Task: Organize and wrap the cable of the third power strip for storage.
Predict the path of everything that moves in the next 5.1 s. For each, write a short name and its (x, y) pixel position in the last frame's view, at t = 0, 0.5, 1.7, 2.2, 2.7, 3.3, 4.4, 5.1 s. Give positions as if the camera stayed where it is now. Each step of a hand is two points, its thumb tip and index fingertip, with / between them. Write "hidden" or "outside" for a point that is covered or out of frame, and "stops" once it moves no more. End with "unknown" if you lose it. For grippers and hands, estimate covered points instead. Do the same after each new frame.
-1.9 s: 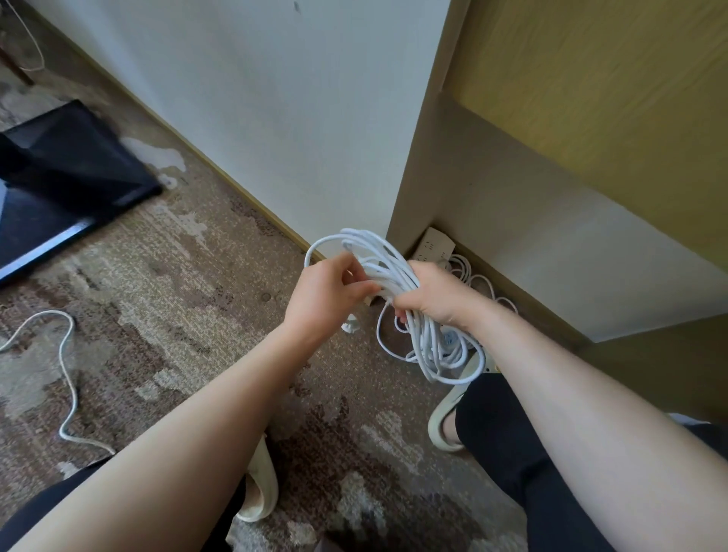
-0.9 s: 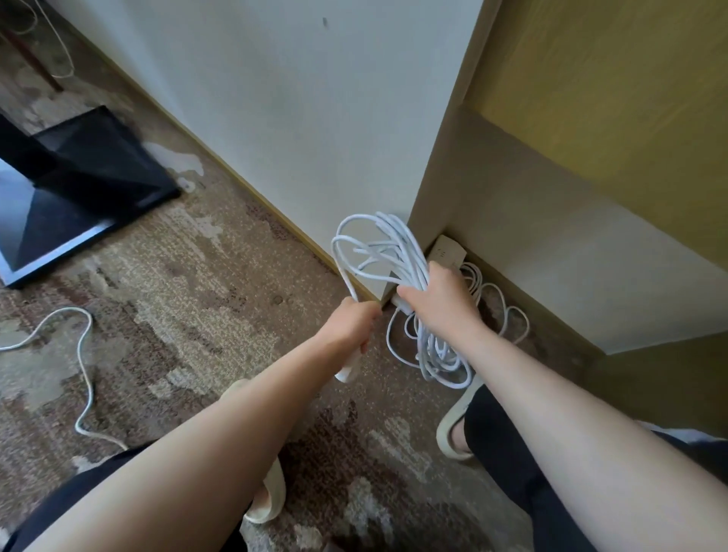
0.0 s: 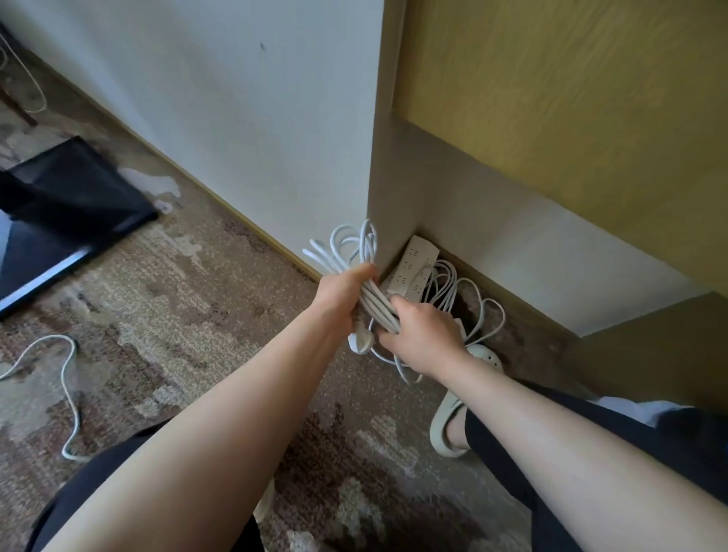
white power strip with long coiled cable: (380, 305) (421, 305) (455, 308) (434, 311) (448, 353) (459, 302) (460, 311) (462, 312)
left hand: (381, 273)/(376, 278) (404, 266)/(402, 270) (434, 266)/(432, 264) (436, 280)/(428, 272) (402, 307)/(393, 311) (414, 302)/(407, 302) (445, 309)/(438, 277) (442, 323)/(449, 299)
right hand: (377, 327)/(389, 318) (421, 343)/(418, 321) (439, 341)/(441, 349) (406, 345)/(411, 335) (450, 348)/(477, 347) (452, 312)/(484, 293) (453, 331)/(463, 318) (459, 348)/(460, 320)

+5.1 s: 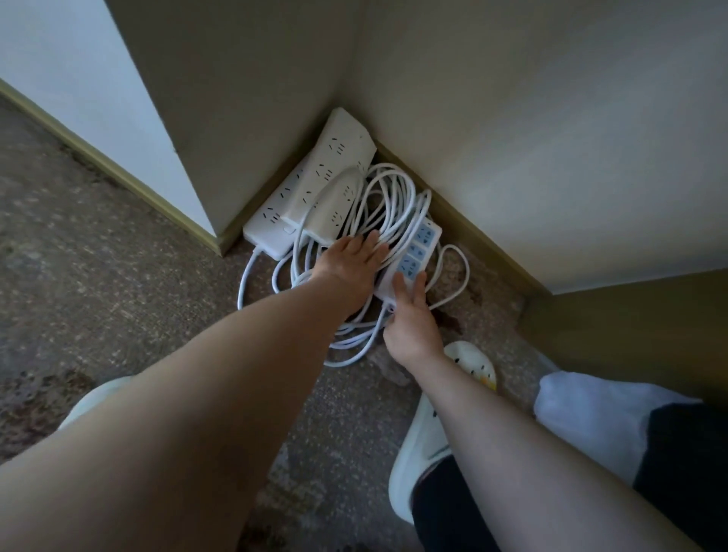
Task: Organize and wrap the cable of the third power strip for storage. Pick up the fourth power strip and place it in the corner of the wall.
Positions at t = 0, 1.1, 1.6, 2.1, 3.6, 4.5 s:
white power strip with long coiled cable: (409, 261) (403, 275) stops

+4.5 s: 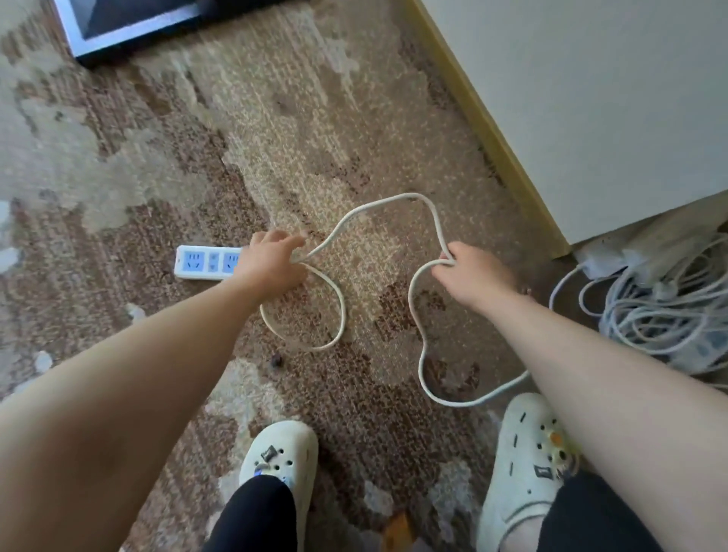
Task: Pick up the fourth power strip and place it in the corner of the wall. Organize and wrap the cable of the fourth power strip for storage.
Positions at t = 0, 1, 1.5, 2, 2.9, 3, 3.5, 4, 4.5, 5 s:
white power strip with blue sockets and shorter cable: (222, 263) (419, 302) outside hidden hidden hidden outside outside outside outside
left hand: (307, 266)/(303, 240) (394, 219)/(380, 242) (417, 156)/(469, 200) unknown
right hand: (434, 263)/(445, 267) (400, 330)/(421, 275) outside unknown

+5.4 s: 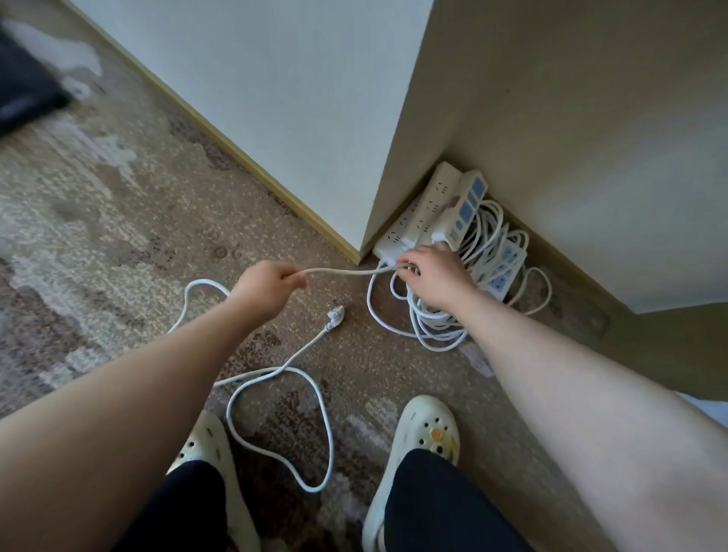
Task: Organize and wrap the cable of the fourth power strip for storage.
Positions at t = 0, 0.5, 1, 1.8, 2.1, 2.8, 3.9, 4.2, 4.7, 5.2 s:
white power strip with blue sockets and shorter cable: (460, 211) (465, 210) (474, 199) (478, 203) (482, 206) (484, 202) (478, 222) (485, 206) stops
left hand: (305, 275)/(304, 289) (280, 261)/(281, 278) (239, 200)/(251, 227) (358, 263)/(364, 281) (373, 296)/(386, 305) (324, 315)/(327, 329) (245, 316)/(248, 333) (377, 293)/(365, 305) (391, 239)/(376, 259) (352, 245)/(345, 264)
right hand: (397, 268)/(398, 265) (386, 239)/(389, 256) (353, 220)/(370, 236) (398, 193)/(379, 222) (404, 197)/(383, 216) (444, 184)/(411, 203) (476, 178)/(469, 209) (424, 185)/(419, 215) (395, 213)/(392, 248) (409, 199)/(411, 241)

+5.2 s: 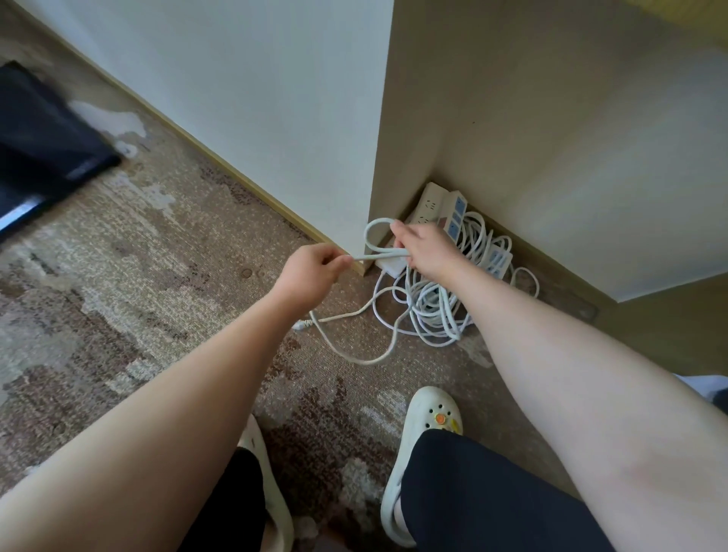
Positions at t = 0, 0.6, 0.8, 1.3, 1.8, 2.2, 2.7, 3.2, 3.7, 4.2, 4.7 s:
left hand: (351, 256)/(347, 271) (340, 243)/(337, 260) (314, 250)/(319, 267) (300, 277)/(308, 281) (390, 280)/(395, 284) (402, 284)/(407, 281) (350, 306)/(358, 315) (362, 300)/(361, 316) (297, 324)/(306, 328) (385, 293)/(369, 308) (396, 251)/(389, 270)
right hand: (393, 218)/(398, 250) (358, 246)/(383, 268) (385, 229)/(400, 253) (411, 208)/(413, 235) (398, 221)/(411, 226) (398, 239)/(398, 229) (438, 218)/(435, 205) (422, 219)/(416, 220) (446, 209)/(443, 213) (394, 238)/(392, 244) (392, 243)/(394, 255)

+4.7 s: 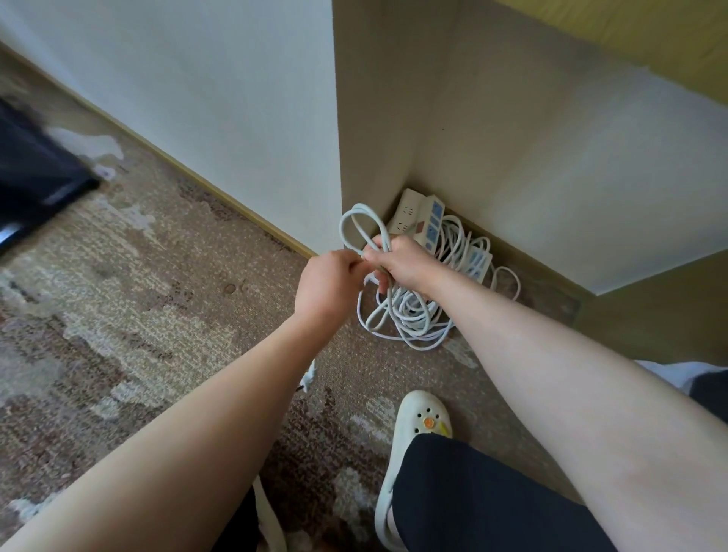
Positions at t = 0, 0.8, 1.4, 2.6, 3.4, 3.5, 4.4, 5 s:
white power strip with blue sockets and shorter cable: (428, 224) (428, 221) (431, 219) (428, 224) (432, 229) (431, 228) (422, 236) (419, 244)
left hand: (368, 260)/(363, 279) (318, 224)/(306, 248) (333, 243)/(326, 252) (304, 272)/(314, 284) (401, 260)/(411, 274) (412, 267)/(411, 275) (382, 273)/(381, 281) (369, 274)/(372, 274)
right hand: (366, 252)/(368, 263) (348, 238)/(374, 257) (356, 256)/(382, 258) (409, 225)/(423, 248) (413, 221)/(404, 231) (410, 223)/(400, 230) (419, 235)/(406, 251) (398, 265)/(437, 244)

